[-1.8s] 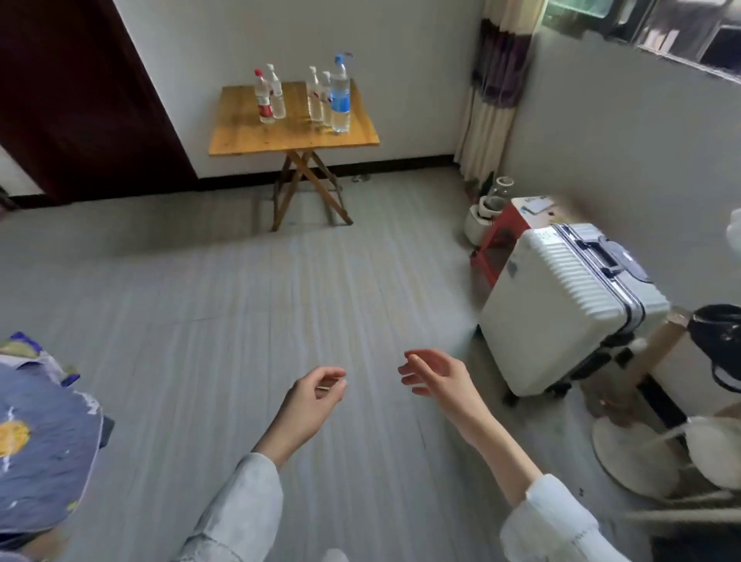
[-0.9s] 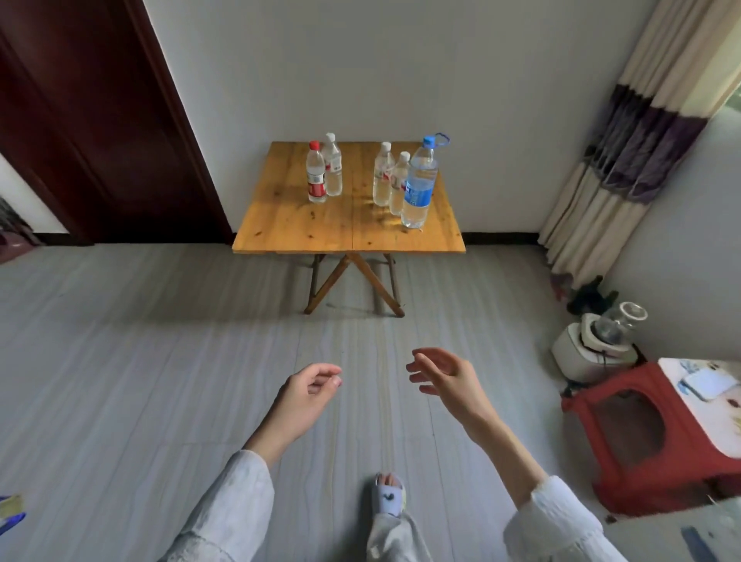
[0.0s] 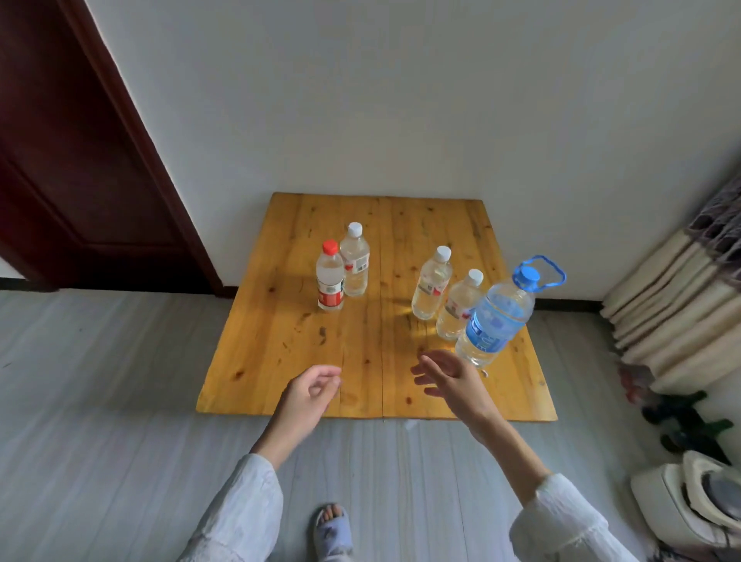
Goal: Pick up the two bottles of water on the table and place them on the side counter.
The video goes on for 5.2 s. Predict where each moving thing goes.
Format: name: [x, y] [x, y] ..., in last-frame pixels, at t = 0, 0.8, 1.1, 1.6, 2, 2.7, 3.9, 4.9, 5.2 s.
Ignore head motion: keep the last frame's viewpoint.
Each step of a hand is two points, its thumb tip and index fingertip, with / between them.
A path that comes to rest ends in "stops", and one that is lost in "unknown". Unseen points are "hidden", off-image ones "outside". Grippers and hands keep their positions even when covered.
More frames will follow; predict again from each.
small water bottle with red cap: [331, 278] [335, 277] [329, 281] [342, 322] [451, 460] hidden hidden hidden hidden
small water bottle with white cap: [355, 261] [352, 262] [355, 268] [378, 340] [496, 532] hidden hidden hidden hidden
left hand: [337, 377]/[345, 373] [343, 254]/[337, 243] [334, 263]/[328, 253] [352, 299]/[354, 286] [466, 465]/[488, 442] unknown
right hand: [422, 358]/[415, 356] [349, 237]/[351, 222] [355, 249]/[357, 237] [377, 314]/[391, 308] [504, 533]/[540, 527] unknown

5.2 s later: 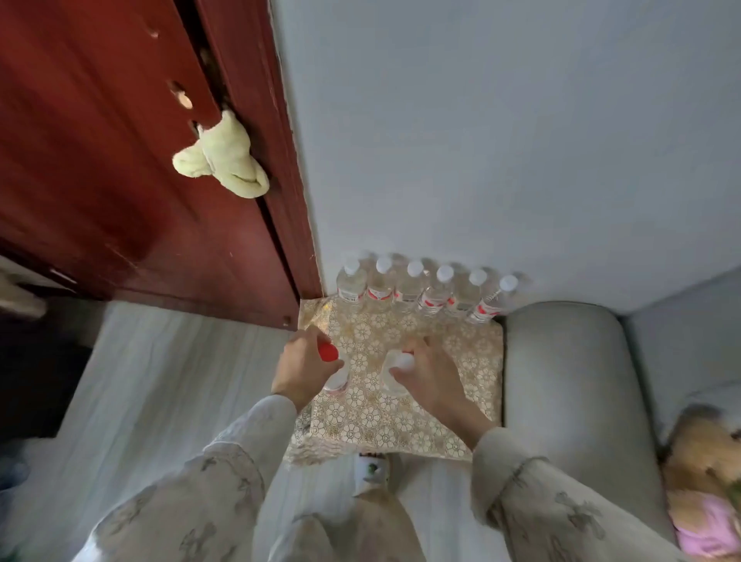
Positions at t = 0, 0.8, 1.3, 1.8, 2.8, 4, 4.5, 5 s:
small water bottle with red cap: [333, 369] [349, 306] [348, 315] stops
small water bottle with white cap: [396, 371] [378, 309] stops
left hand: [342, 362]/[329, 343] [360, 301]/[347, 289] [331, 331]/[320, 320] outside unknown
right hand: [395, 363]/[404, 347] [372, 298]/[385, 280] [375, 328]/[383, 313] [206, 507]/[211, 493] unknown

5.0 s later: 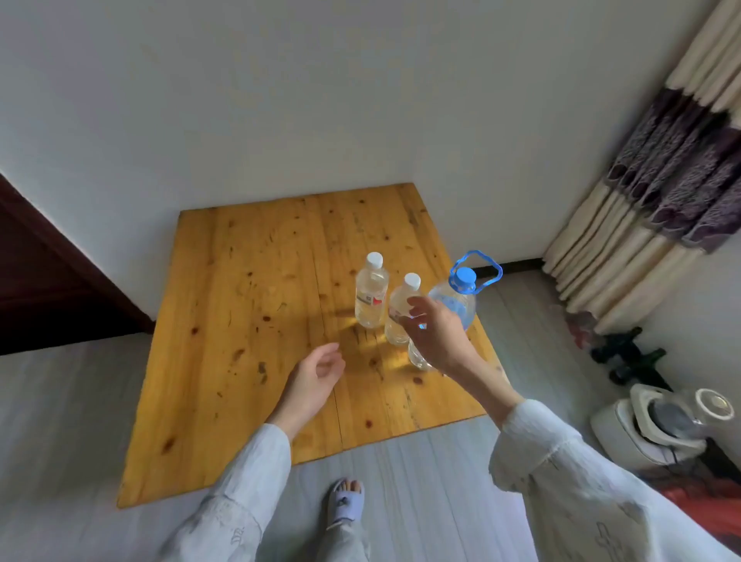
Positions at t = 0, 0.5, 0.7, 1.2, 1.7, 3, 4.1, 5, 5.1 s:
small water bottle with white cap: [372, 292] [376, 289] [373, 291] [366, 344] outside hidden hidden hidden hidden
small water bottle with white cap: [402, 308] [399, 309] [398, 310] [401, 383] outside hidden hidden hidden hidden
left hand: [342, 360]/[341, 342] [377, 268]/[388, 252] [375, 272]/[385, 259] [376, 336]/[386, 316] outside unknown
right hand: [402, 315]/[407, 300] [412, 285]/[413, 284] [409, 289]/[408, 285] [413, 367]/[425, 349] outside unknown

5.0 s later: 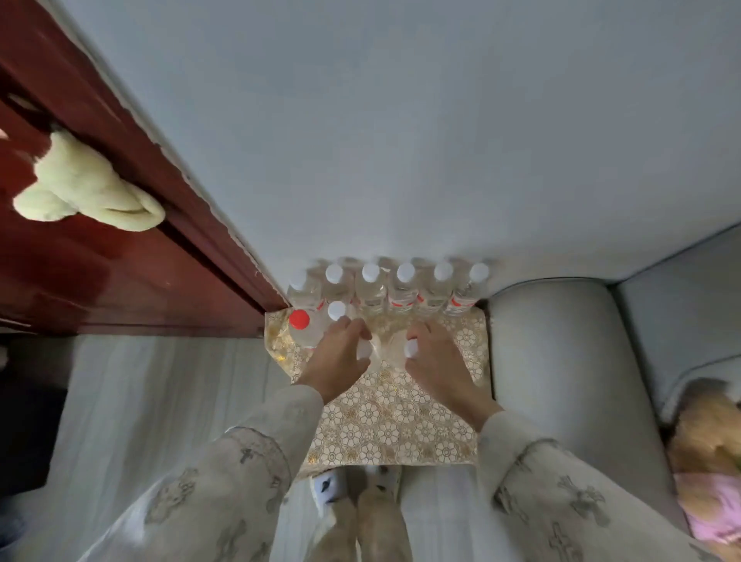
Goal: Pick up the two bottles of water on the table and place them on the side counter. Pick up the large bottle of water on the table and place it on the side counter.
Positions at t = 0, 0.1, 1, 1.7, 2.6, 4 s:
small water bottle with white cap: [366, 351] [371, 336] [366, 314] hidden hidden hidden
small water bottle with white cap: [402, 349] [401, 335] [396, 312] hidden hidden hidden
left hand: [366, 357]/[366, 336] [372, 341]/[372, 322] [357, 354]/[341, 325] outside unknown
right hand: [416, 356]/[406, 337] [414, 340]/[403, 320] [371, 327]/[374, 303] outside unknown

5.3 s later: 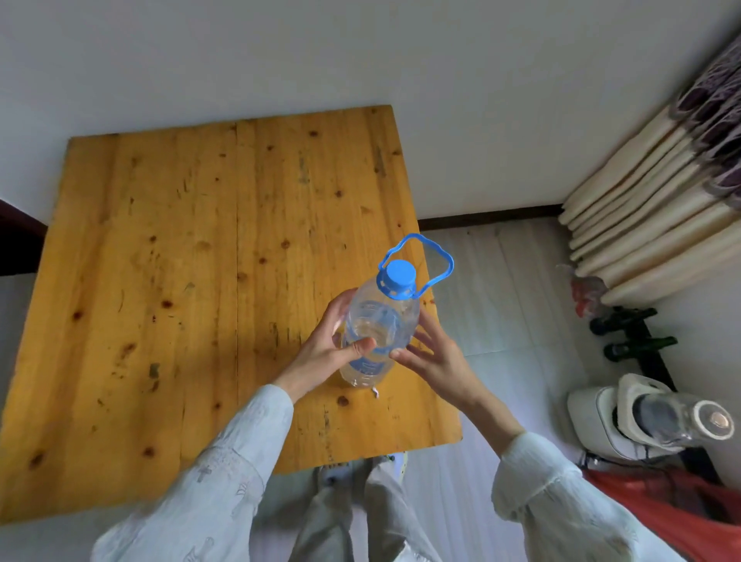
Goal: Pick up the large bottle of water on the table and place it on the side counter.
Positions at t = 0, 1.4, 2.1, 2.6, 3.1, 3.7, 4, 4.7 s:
large water bottle with blue cap and handle: [377, 327] outside hidden hidden hidden hidden hidden hidden
left hand: [382, 339]/[365, 287] outside unknown
right hand: [386, 352]/[400, 301] outside unknown

